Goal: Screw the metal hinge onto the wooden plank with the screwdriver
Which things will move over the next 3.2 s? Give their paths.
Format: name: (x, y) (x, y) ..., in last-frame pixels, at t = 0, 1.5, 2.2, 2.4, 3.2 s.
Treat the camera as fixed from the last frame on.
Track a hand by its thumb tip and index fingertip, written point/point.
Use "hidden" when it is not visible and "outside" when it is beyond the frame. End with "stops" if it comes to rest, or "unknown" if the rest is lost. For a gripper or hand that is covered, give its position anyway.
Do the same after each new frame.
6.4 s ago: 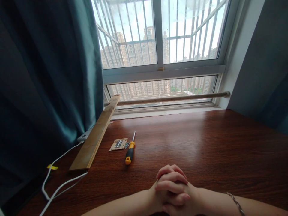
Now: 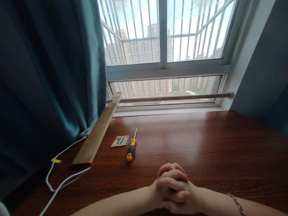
yellow and black screwdriver: (132, 147) (132, 147) (133, 149) (139, 145) (210, 140)
left hand: (182, 172)/(181, 169) (180, 173)/(179, 155) (137, 143)/(133, 141) (141, 139)/(138, 143) (168, 160)/(165, 164)
right hand: (165, 209)/(156, 187) (163, 189)/(161, 150) (140, 150)/(139, 155) (144, 144)/(143, 144) (203, 135)/(205, 138)

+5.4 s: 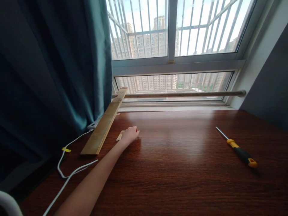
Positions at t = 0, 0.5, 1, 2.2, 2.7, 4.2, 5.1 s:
bunch of small dark screws: (134, 137) (134, 137) (134, 137) (134, 138) (134, 138) (144, 129) (197, 140)
left hand: (139, 131)/(137, 133) (133, 131)/(132, 132) (133, 133)/(132, 135) (134, 137)/(133, 138) (133, 137)/(131, 139) (145, 128)/(144, 128) (188, 170)/(189, 159)

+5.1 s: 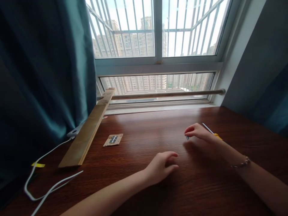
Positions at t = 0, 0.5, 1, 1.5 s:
bunch of small dark screws: (187, 137) (205, 138) (207, 138) (208, 139)
left hand: (179, 167)/(180, 157) (206, 183)/(210, 173) (205, 182)/(209, 175) (204, 178)/(207, 171)
right hand: (185, 135)/(185, 135) (202, 136)/(201, 136) (204, 138)/(204, 135) (203, 137)/(205, 134)

